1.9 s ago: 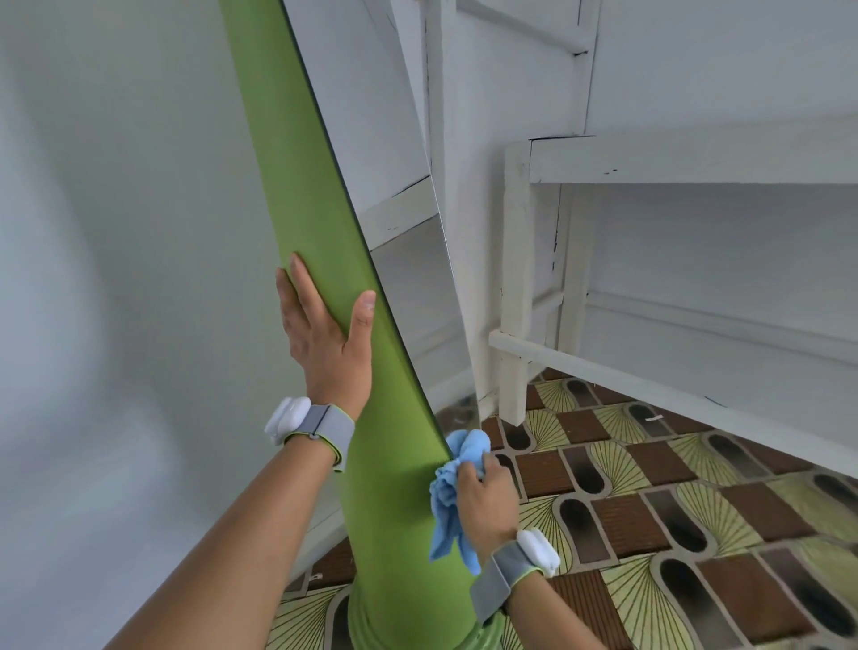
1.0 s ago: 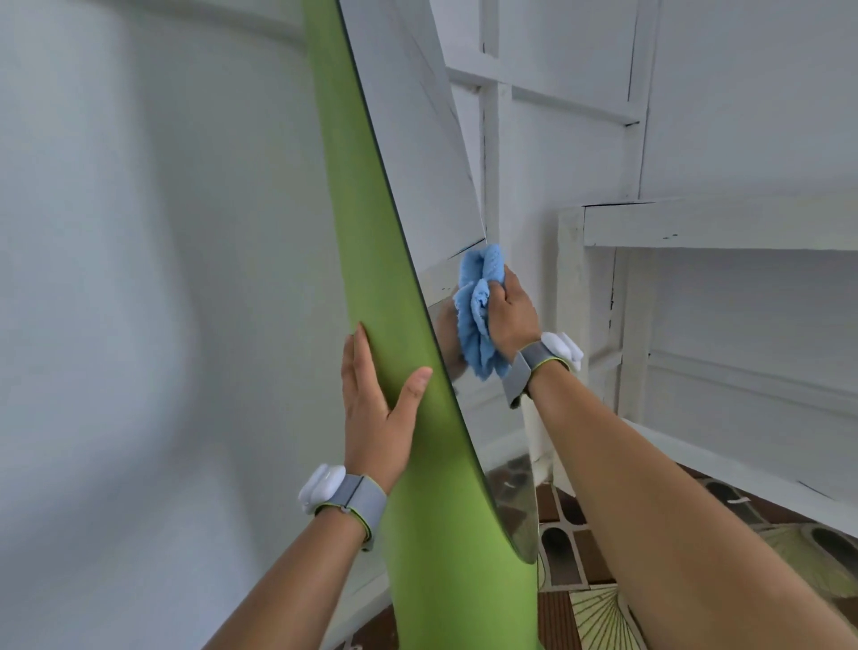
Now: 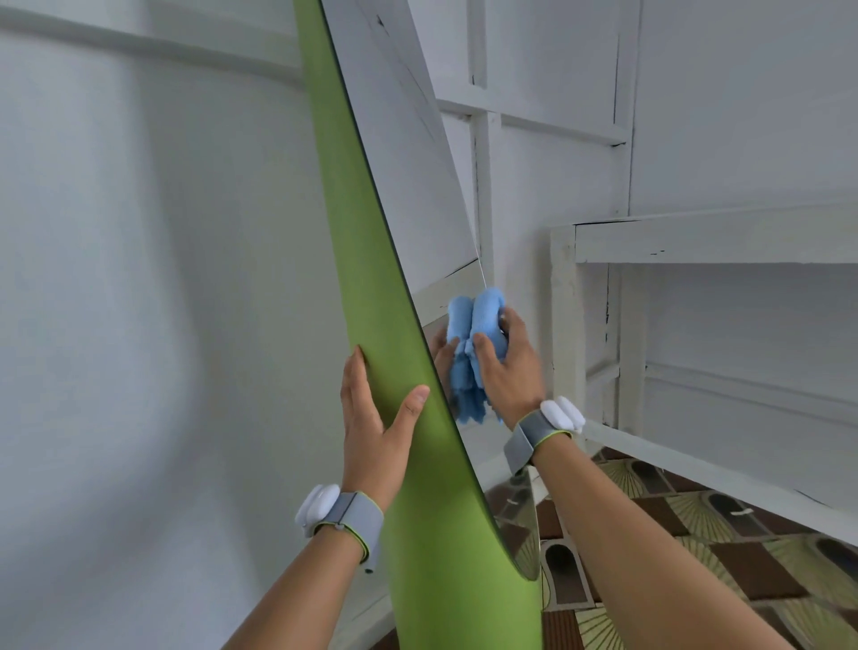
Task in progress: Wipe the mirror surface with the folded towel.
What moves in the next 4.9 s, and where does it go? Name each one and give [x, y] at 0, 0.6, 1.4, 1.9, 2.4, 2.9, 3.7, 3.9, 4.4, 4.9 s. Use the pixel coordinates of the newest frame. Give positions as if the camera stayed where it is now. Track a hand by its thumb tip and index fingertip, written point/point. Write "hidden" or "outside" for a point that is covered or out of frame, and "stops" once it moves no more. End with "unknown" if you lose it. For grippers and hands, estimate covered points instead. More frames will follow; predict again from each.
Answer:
light blue towel: [485, 338] [483, 301] [402, 285] [490, 295] [404, 251] [480, 264] [366, 128] [424, 183] outside [425, 168]
left hand: [423, 386]/[356, 346] [423, 389]/[357, 347] [421, 387]/[357, 345] [424, 385]/[356, 345] [427, 383]/[360, 344] [330, 142]/[311, 151] [299, 74]/[333, 140] outside/[313, 93] outside/[326, 38] outside/[315, 66]
right hand: [480, 332]/[492, 311] [484, 289]/[473, 284] [413, 320]/[405, 268] [494, 277]/[479, 282] [407, 286]/[401, 233] [482, 256]/[470, 264] [360, 161]/[363, 112] [431, 184]/[432, 176] outside [436, 161]/[432, 156]

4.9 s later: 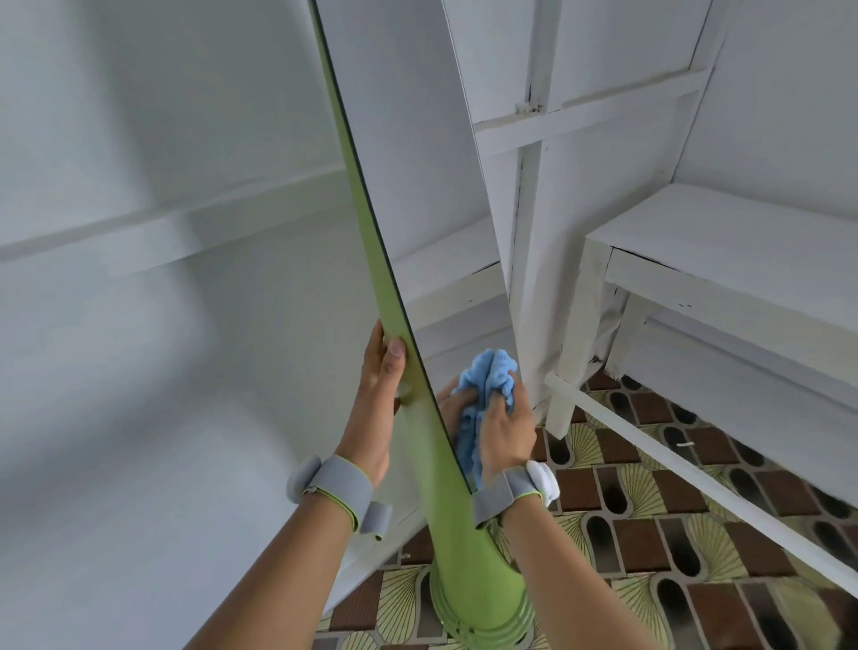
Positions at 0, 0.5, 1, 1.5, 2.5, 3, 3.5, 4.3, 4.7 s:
light blue towel: [491, 391] [483, 284] [511, 355] [511, 376] [455, 272] [506, 302] [416, 271] [465, 230] [383, 206]
left hand: [400, 336]/[389, 313] [386, 323]/[395, 322] [406, 336]/[394, 321] [398, 334]/[390, 331] [352, 247]/[372, 256] [371, 225]/[378, 232] [381, 218]/[395, 233] [421, 176]/[415, 214] [348, 233]/[387, 238]
right hand: [501, 387]/[495, 369] [486, 281]/[492, 253] [519, 324]/[504, 330] [514, 361]/[507, 352] [466, 261]/[455, 223] [513, 280]/[501, 276] [423, 293]/[412, 253] [480, 211]/[465, 192] [401, 265]/[367, 198]

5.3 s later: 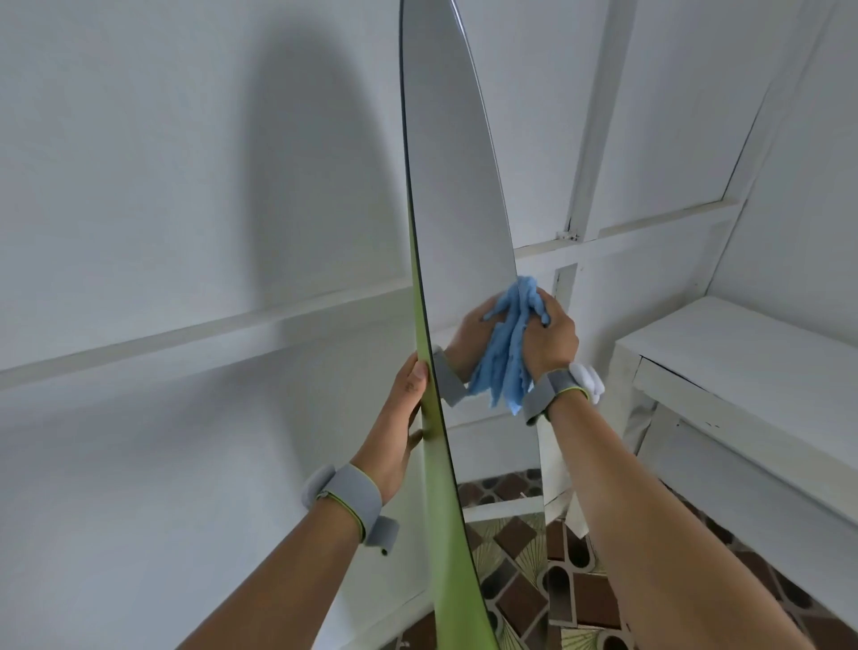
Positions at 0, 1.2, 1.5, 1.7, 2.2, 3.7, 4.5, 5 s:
light blue towel: [521, 338] [520, 308] [475, 260] [436, 231] [490, 231] [465, 109] [493, 295] [515, 458]
left hand: [509, 318]/[514, 346] [403, 228]/[429, 238] [409, 226]/[444, 243] [399, 227]/[437, 237] [408, 223]/[439, 236] [417, 216]/[435, 232] [417, 302]/[442, 320] [421, 441]/[428, 435]
right hand: [531, 309]/[524, 287] [532, 278]/[523, 261] [484, 227]/[471, 198] [445, 268]/[424, 208] [501, 207]/[487, 168] [478, 66]/[465, 28] [510, 265]/[515, 241] [531, 443]/[537, 418]

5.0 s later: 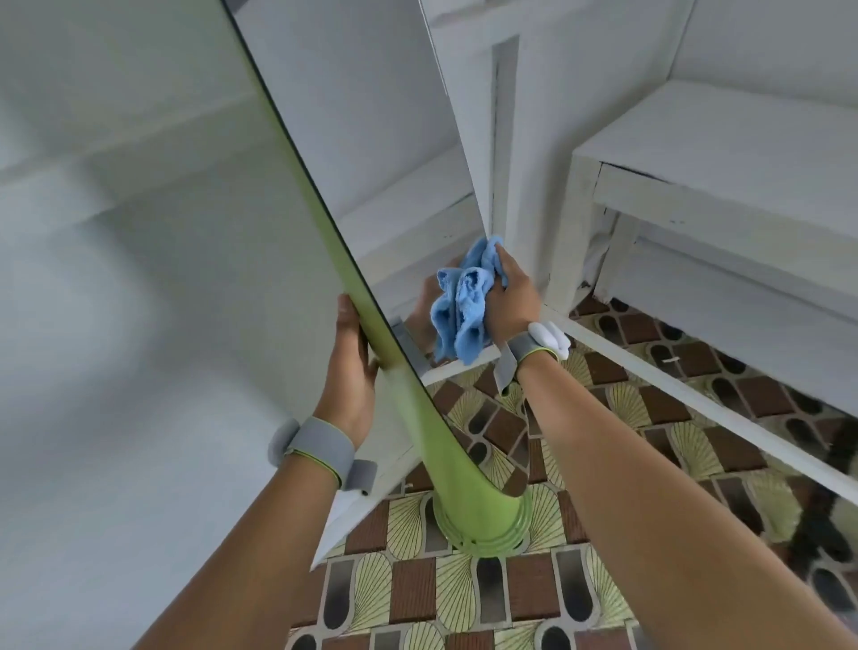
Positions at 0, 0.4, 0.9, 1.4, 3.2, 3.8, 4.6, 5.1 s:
light blue towel: [473, 299] [507, 404] [524, 484] [482, 484] [510, 438] [522, 449] [491, 495] [423, 348]
left hand: [347, 294]/[364, 292] [428, 425]/[409, 390] [446, 454]/[410, 415] [448, 454]/[413, 416] [445, 434]/[407, 386] unknown
right hand: [488, 277]/[493, 249] [523, 392]/[523, 366] [529, 477]/[524, 466] [505, 466]/[499, 445] [519, 423]/[525, 407] [530, 437]/[526, 429] [505, 493]/[504, 473] [442, 338]/[437, 283]

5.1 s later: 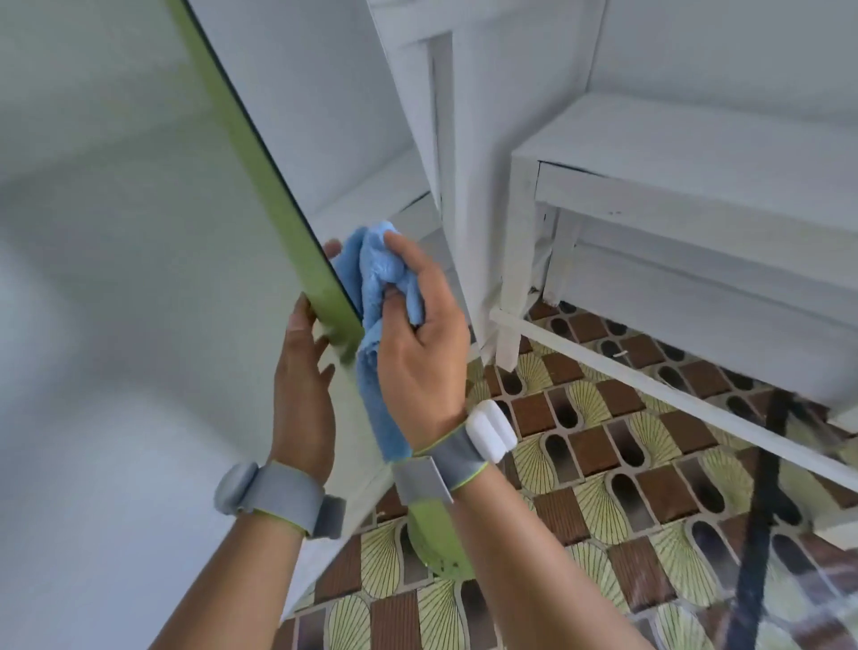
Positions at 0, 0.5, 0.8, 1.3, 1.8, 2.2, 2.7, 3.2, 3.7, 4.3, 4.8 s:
light blue towel: [383, 315] [476, 457] [444, 310] [496, 443] [473, 405] [365, 157] [443, 344] [357, 196] [332, 59] [344, 7] outside
left hand: [297, 311]/[321, 280] [283, 257]/[299, 229] [388, 331]/[397, 305] unknown
right hand: [404, 302]/[393, 238] [487, 424]/[483, 413] [455, 308]/[441, 270] [501, 438]/[495, 419] [477, 385]/[469, 366] [375, 145]/[368, 81] [455, 323]/[447, 312] [369, 224]/[351, 170] [364, 71]/[326, 1] outside outside

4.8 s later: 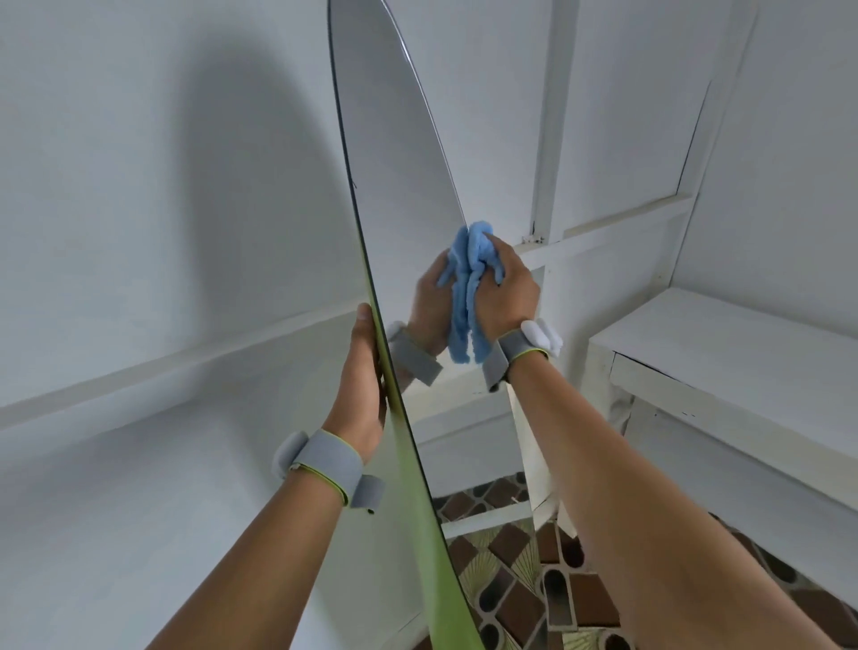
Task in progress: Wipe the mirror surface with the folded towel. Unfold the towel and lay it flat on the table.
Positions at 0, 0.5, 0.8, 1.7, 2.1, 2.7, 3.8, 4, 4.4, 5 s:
light blue towel: [480, 284] [375, 141] [375, 70] [443, 401] [339, 95] [349, 222] [473, 415] [488, 439] [535, 530] outside
left hand: [412, 283]/[444, 291] [349, 232]/[389, 228] [344, 217]/[382, 218] [367, 306]/[412, 311] [370, 304]/[385, 288] [362, 319]/[386, 315] [377, 305]/[374, 279] [378, 359]/[370, 311] [547, 529]/[517, 474] outside
right hand: [480, 260]/[478, 245] [384, 121]/[370, 75] [381, 10]/[366, 3] [453, 384]/[440, 359] [349, 25]/[322, 37] [367, 167]/[366, 115] unknown

